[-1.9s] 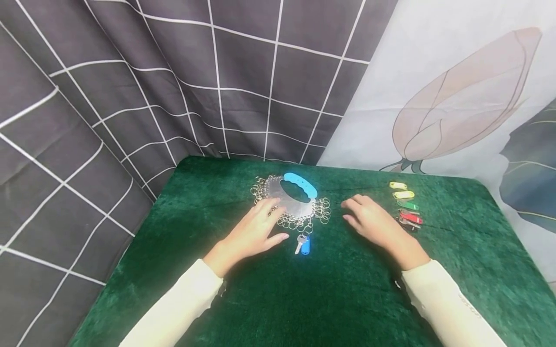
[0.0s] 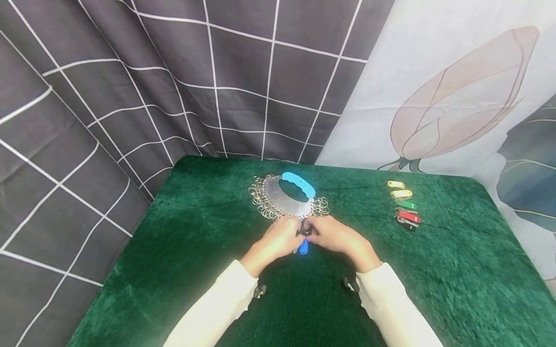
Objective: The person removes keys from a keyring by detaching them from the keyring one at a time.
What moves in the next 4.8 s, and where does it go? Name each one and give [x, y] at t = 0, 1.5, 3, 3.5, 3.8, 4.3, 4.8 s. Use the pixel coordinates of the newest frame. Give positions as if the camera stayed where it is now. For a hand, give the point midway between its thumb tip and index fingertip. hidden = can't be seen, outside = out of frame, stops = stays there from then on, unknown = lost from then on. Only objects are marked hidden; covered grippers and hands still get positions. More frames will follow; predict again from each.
silver key with blue tag: [302, 247] [318, 242] [318, 231] stops
left hand: [304, 237] [306, 230] [310, 214] [309, 217] [315, 221] [311, 219] [311, 215]
right hand: [310, 236] [317, 232] [318, 222] stops

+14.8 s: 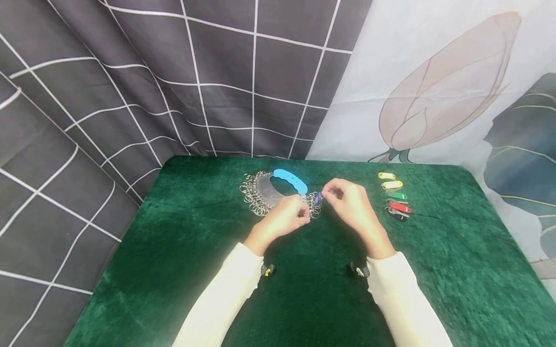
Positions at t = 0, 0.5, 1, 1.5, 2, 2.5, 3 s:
silver key with blue tag: [319, 200] [328, 195] [334, 193] [359, 196] [394, 210] [421, 228] [383, 224]
left hand: [311, 222] [318, 227] [317, 226] [302, 217] [281, 218] [255, 224] [251, 222]
right hand: [328, 193] [338, 187] [346, 185] [370, 187] [405, 203] [426, 221] [386, 219]

